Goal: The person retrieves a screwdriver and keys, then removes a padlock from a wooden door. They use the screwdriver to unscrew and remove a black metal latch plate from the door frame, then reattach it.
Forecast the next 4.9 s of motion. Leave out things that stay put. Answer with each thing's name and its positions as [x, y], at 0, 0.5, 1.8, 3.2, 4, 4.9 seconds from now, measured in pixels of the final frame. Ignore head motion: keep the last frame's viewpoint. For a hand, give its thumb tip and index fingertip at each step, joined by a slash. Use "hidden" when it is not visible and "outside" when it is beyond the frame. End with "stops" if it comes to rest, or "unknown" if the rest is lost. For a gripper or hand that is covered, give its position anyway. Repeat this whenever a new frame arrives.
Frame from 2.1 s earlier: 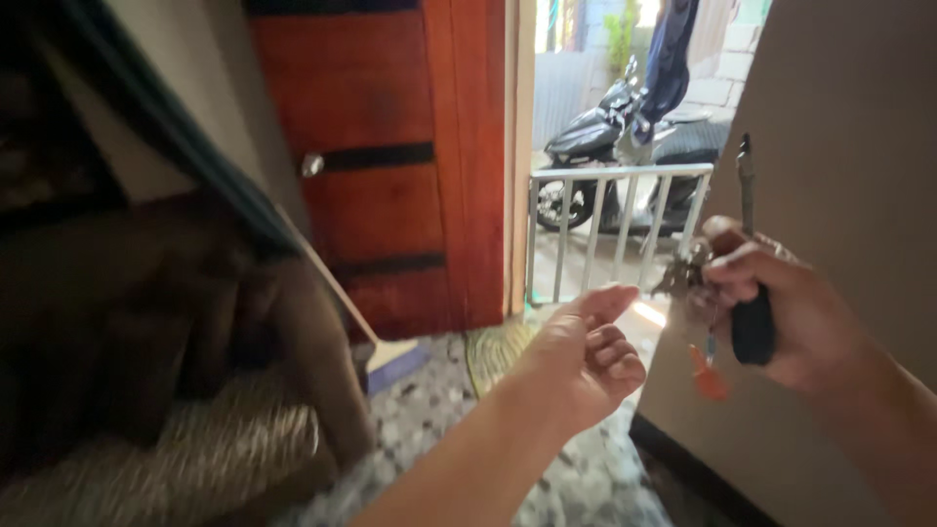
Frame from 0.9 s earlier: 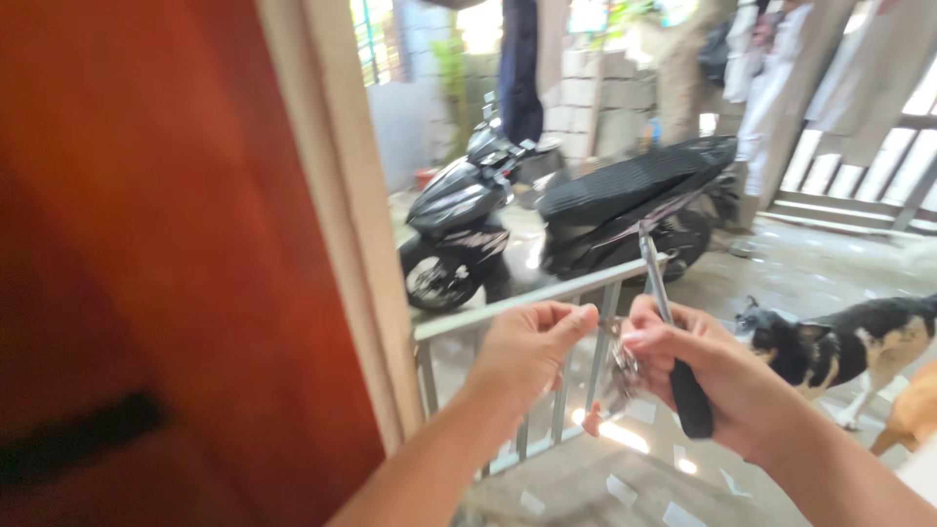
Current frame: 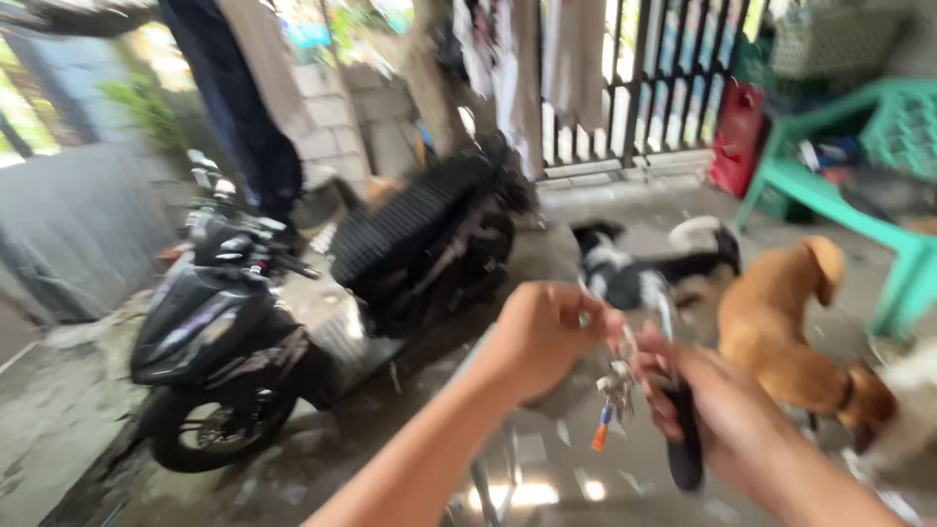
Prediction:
black-handled screwdriver: [676, 395] [865, 355] outside outside outside outside
bunch of keys with orange tag: [615, 384] [814, 322] outside outside outside outside
left hand: [613, 341]/[607, 345] [831, 281]/[826, 287] outside outside outside outside
right hand: [658, 357]/[632, 371] [850, 315]/[825, 326] outside outside outside outside

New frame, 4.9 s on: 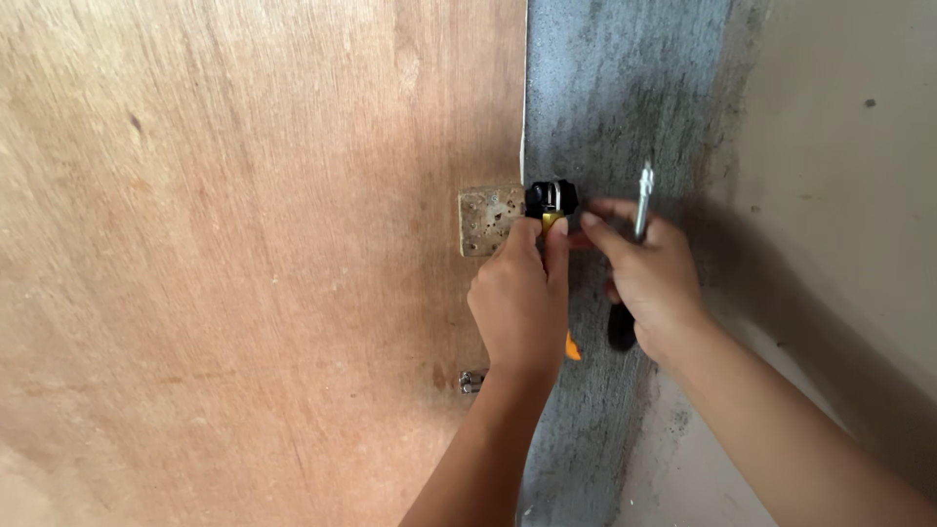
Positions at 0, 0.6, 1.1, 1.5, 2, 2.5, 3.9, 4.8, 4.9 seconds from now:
black-handled screwdriver: [635, 256] [624, 233] [727, 248] [798, 258] outside hidden hidden hidden hidden
bunch of keys with orange tag: [571, 315] [557, 276] [538, 307] [583, 339] [629, 480] hidden hidden hidden hidden
small yellow padlock: [553, 214] [536, 188] [496, 188] [550, 190] [669, 308] hidden hidden hidden hidden
black hinged metal latch plate: [553, 198] [565, 201] [636, 216] [669, 212] outside hidden hidden hidden hidden
left hand: [558, 227]/[544, 244] [541, 200]/[539, 224] [490, 193]/[512, 241] [544, 186]/[568, 227] [690, 281]/[692, 338] unknown
right hand: [588, 224]/[584, 219] [574, 205]/[578, 212] [687, 203]/[688, 222] [744, 208]/[732, 218] outside unknown

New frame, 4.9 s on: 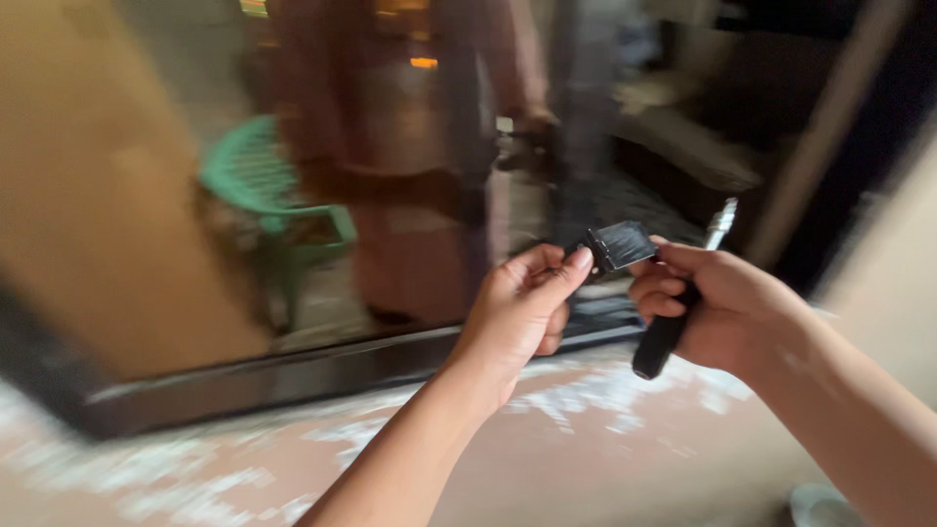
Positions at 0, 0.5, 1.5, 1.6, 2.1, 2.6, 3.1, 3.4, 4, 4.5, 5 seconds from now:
black-handled screwdriver: [688, 288] outside outside outside outside outside outside outside outside outside outside
black hinged metal latch plate: [619, 246] outside outside outside outside outside outside outside outside outside outside
left hand: [581, 256]/[569, 283] outside unknown
right hand: [657, 243]/[655, 262] outside outside outside outside outside outside outside outside outside outside

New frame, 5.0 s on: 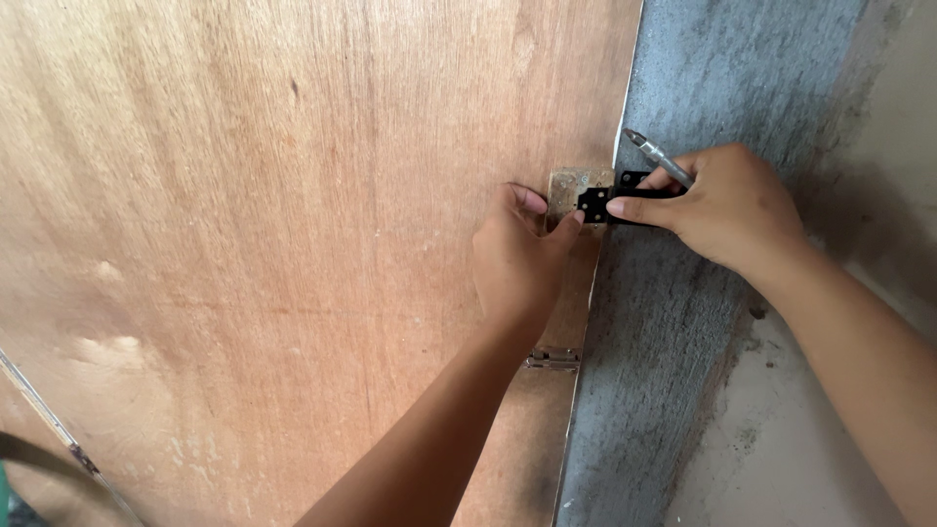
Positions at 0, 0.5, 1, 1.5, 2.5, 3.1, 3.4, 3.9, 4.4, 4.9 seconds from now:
black-handled screwdriver: [694, 189] [695, 182] [696, 184] [695, 183] [715, 194] [735, 198] [745, 198] [740, 207] [744, 201] [727, 203]
left hand: [579, 216]/[540, 217] [582, 206]/[541, 214] [583, 209]/[541, 216] [582, 206]/[540, 215] [581, 204]/[539, 213] [581, 204]/[541, 211] [580, 206]/[541, 212] [570, 216]/[539, 216] [567, 211]/[537, 211] [556, 203]/[533, 203]
right hand: [615, 216]/[646, 208] [620, 208]/[638, 201] [617, 210]/[647, 206] [618, 209]/[651, 202] [651, 223]/[676, 197] [679, 213]/[681, 187] [681, 215]/[691, 204] [676, 217]/[685, 206] [680, 206]/[699, 204] [667, 203]/[690, 209]

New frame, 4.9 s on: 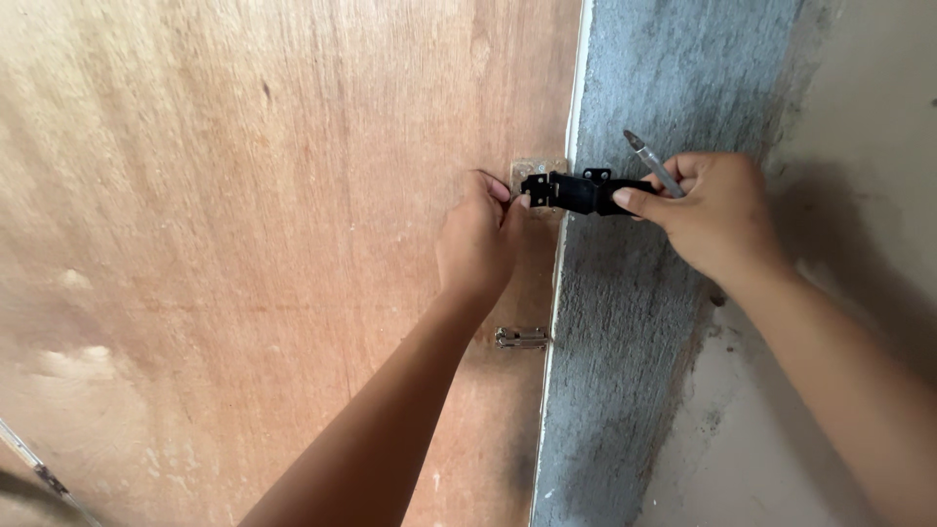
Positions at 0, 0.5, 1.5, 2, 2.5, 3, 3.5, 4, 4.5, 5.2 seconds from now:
black-handled screwdriver: [678, 195] [680, 202] [674, 231] [666, 218] [667, 241] [678, 270] [681, 267] [662, 240] [654, 259] [630, 239]
black hinged metal latch plate: [584, 195] [588, 196] [577, 223] [572, 216] [571, 230] [578, 249] [586, 247] [575, 230] [577, 232] [566, 204]
plywood door: [286, 263] [286, 263] [286, 263] [286, 263] [286, 263] [286, 263] [286, 263] [252, 284] [266, 311] [250, 253]
left hand: [522, 199]/[499, 199] [522, 199]/[497, 199] [526, 216]/[514, 217] [514, 226]/[501, 224] [516, 225]/[501, 228] [523, 237]/[509, 236] [531, 228]/[520, 228] [522, 224]/[512, 230] [536, 220]/[517, 241] [535, 196]/[513, 239]
right hand: [624, 196]/[645, 202] [627, 204]/[651, 209] [616, 230]/[628, 231] [616, 220]/[627, 211] [614, 231]/[626, 228] [616, 261]/[631, 258] [625, 251]/[645, 241] [615, 236]/[630, 231] [608, 244]/[621, 241] [598, 214]/[609, 212]

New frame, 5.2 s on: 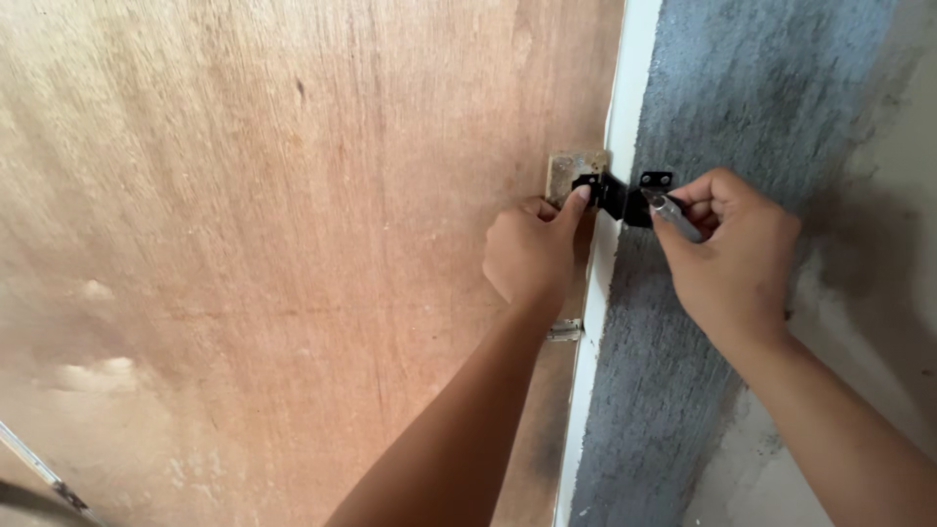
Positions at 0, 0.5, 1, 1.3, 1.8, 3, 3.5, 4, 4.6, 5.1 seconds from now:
black-handled screwdriver: [691, 234] [688, 235] [732, 220] [736, 218] [730, 215] [728, 209] [729, 214] [685, 272] [555, 191] [549, 187]
black hinged metal latch plate: [619, 201] [618, 199] [624, 194] [625, 192] [622, 192] [624, 190] [624, 191] [625, 191] [666, 199] [671, 198]
plywood door: [300, 263] [319, 269] stops
left hand: [584, 194]/[560, 237] [574, 199]/[557, 232] [578, 197]/[561, 240] [578, 196]/[561, 237] [575, 197]/[559, 235] [578, 195]/[560, 233] [578, 193]/[542, 165] [578, 193]/[544, 151] [545, 183]/[523, 144] [560, 187]/[530, 145]
right hand: [656, 210]/[668, 208] [648, 205]/[665, 207] [669, 199]/[682, 207] [671, 200]/[679, 208] [668, 194]/[677, 209] [669, 190]/[678, 207] [669, 195]/[680, 212] [636, 250]/[636, 270] [549, 201]/[546, 205] [541, 197]/[537, 188]

